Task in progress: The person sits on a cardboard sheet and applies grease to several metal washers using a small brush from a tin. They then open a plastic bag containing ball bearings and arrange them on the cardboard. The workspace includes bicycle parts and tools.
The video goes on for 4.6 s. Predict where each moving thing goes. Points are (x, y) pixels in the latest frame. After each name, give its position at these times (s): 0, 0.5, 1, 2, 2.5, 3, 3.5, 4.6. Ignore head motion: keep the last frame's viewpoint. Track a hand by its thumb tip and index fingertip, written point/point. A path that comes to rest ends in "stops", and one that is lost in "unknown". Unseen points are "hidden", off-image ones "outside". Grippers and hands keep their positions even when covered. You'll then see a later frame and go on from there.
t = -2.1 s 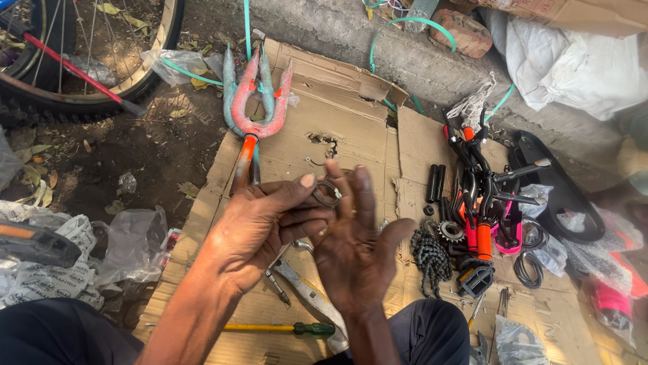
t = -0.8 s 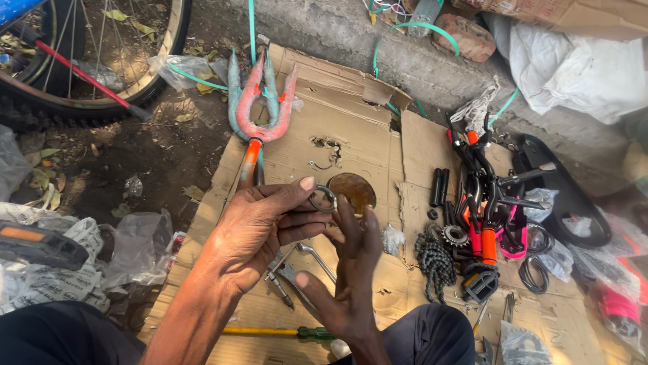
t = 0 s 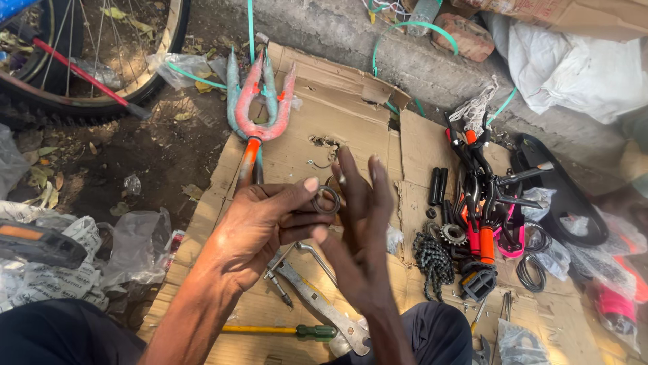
metal bearing washer: (326, 200) (319, 193) (323, 201) (322, 200) (323, 203) (321, 203) (324, 207) (299, 195)
left hand: (307, 184)/(320, 198) (300, 179)/(311, 192) (306, 186)/(316, 201) (303, 187)/(314, 201) (304, 188)/(316, 200) (303, 188)/(313, 200) (306, 189)/(314, 203) (282, 181)/(290, 191)
right hand: (316, 234)/(375, 169) (301, 245)/(364, 173) (316, 235)/(378, 168) (324, 224)/(377, 168) (315, 249)/(386, 190) (325, 253)/(388, 197) (330, 248)/(385, 192) (379, 208)/(402, 184)

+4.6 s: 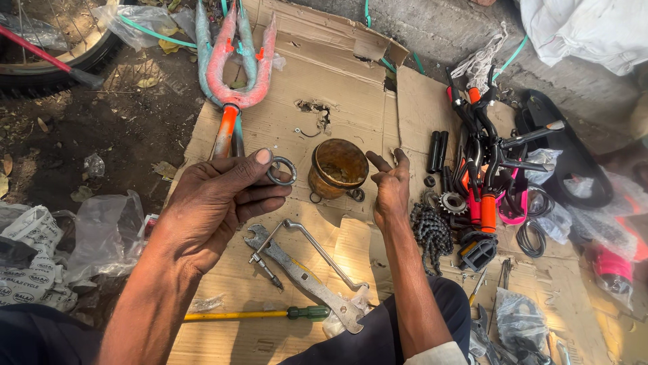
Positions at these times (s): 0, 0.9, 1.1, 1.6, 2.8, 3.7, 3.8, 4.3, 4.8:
round brown grease tin: (338, 168) (338, 168) (338, 168) (338, 168) (338, 168) (338, 168) (338, 168) (336, 165) (325, 145)
metal bearing washer: (281, 171) (277, 165) (280, 168) (296, 181) (284, 170) (284, 186) (280, 185) hidden hidden
left hand: (260, 157)/(271, 166) (257, 152)/(274, 160) (261, 154)/(276, 163) (276, 162)/(290, 175) (270, 159)/(280, 170) (277, 172)/(274, 184) (273, 176)/(252, 180) (326, 195)/(259, 142) (298, 188)/(278, 165)
right hand: (374, 178)/(398, 150) (372, 197)/(370, 162) (356, 200)/(355, 179) (391, 192)/(363, 146) (286, 275)/(321, 196) (368, 240)/(388, 213) (367, 243)/(386, 219) (369, 234)/(391, 215) (359, 238)/(375, 217)

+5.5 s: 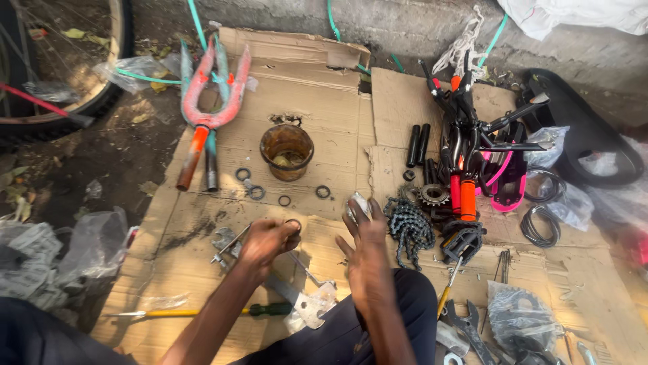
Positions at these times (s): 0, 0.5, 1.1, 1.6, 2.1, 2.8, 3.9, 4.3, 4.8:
metal bearing washer: (293, 226) (239, 206) (201, 199) (191, 194) (192, 202) (192, 201) (182, 191) (184, 204) (185, 197)
left hand: (296, 223)/(296, 227) (258, 202)/(268, 204) (245, 180)/(266, 195) (242, 186)/(264, 193) (241, 181)/(261, 195) (241, 184)/(266, 199) (231, 180)/(254, 188) (239, 186)/(262, 196) (234, 181)/(257, 192)
right hand: (370, 216)/(370, 197) (381, 226)/(345, 170) (264, 288)/(332, 191) (248, 260)/(309, 189) (260, 259)/(313, 192) (291, 229)/(315, 160) (232, 266)/(293, 184) (264, 233)/(303, 160) (243, 242)/(306, 164)

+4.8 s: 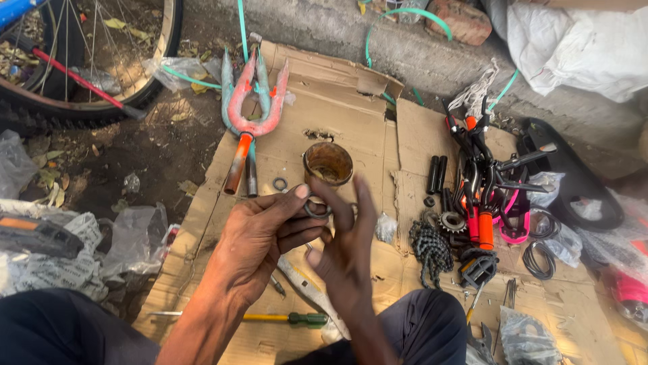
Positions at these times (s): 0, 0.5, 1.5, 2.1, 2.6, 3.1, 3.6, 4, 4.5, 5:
metal bearing washer: (317, 206) (323, 211) (313, 204) (313, 206) (312, 205) (290, 196) (285, 195) (284, 194) (274, 190) (286, 193)
left hand: (298, 191)/(311, 203) (307, 197)/(319, 205) (296, 190)/(307, 205) (299, 192)/(308, 206) (296, 191)/(307, 203) (273, 189)/(284, 201) (271, 189)/(281, 199) (270, 189)/(281, 198) (264, 185)/(275, 193) (273, 185)/(285, 198)
right hand: (308, 250)/(362, 182) (318, 230)/(370, 171) (320, 248)/(382, 192) (316, 256)/(362, 198) (336, 248)/(370, 196) (340, 195)/(351, 161) (352, 194)/(381, 157) (361, 192)/(382, 159) (316, 182)/(332, 144) (337, 198)/(345, 164)

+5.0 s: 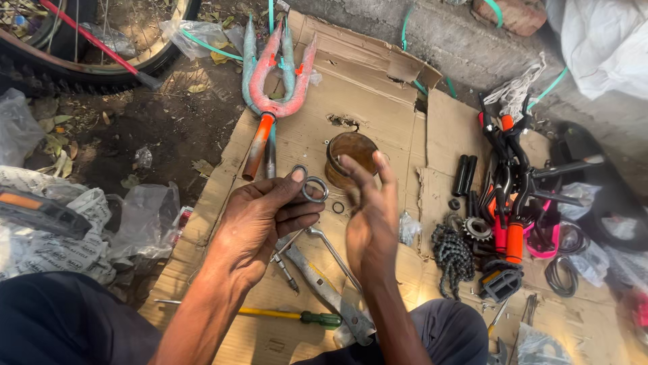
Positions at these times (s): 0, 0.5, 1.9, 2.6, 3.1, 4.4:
round brown grease tin: (351, 159) (351, 159) (351, 159) (352, 164) (348, 169) (311, 211)
metal bearing washer: (315, 190) (324, 196) (325, 208) (318, 208) stops
left hand: (296, 176)/(307, 189) (302, 177)/(312, 191) (275, 184)/(272, 183) (279, 188)/(285, 194) (283, 182)/(288, 190) (278, 168)/(301, 182)
right hand: (365, 196)/(374, 157) (383, 221)/(383, 165) (325, 221)/(326, 183) (341, 184)/(390, 129) (329, 197)/(380, 125) (313, 285)/(323, 234)

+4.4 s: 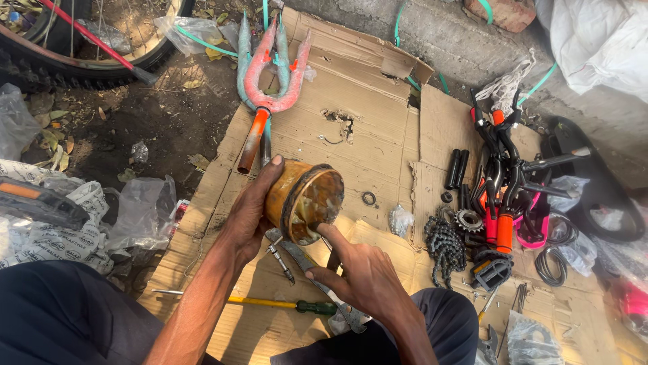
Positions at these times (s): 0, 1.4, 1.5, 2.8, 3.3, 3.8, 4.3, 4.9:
round brown grease tin: (305, 201) (377, 150) stops
metal bearing washer: (368, 200) (368, 200) (368, 200) (334, 199) (330, 196) stops
left hand: (273, 162)/(296, 176) (264, 172)/(274, 181) (265, 172)/(274, 181) (313, 182)/(332, 192) (311, 180)/(324, 194) (314, 180)/(326, 193) (312, 180)/(324, 194) (314, 182)/(325, 198)
right hand: (308, 276)/(318, 227) (383, 180)/(435, 165) (371, 197)/(421, 175) (414, 224)/(354, 188) (401, 243)/(369, 168) (330, 229)/(389, 169) (315, 241)/(372, 169) (301, 261)/(371, 199)

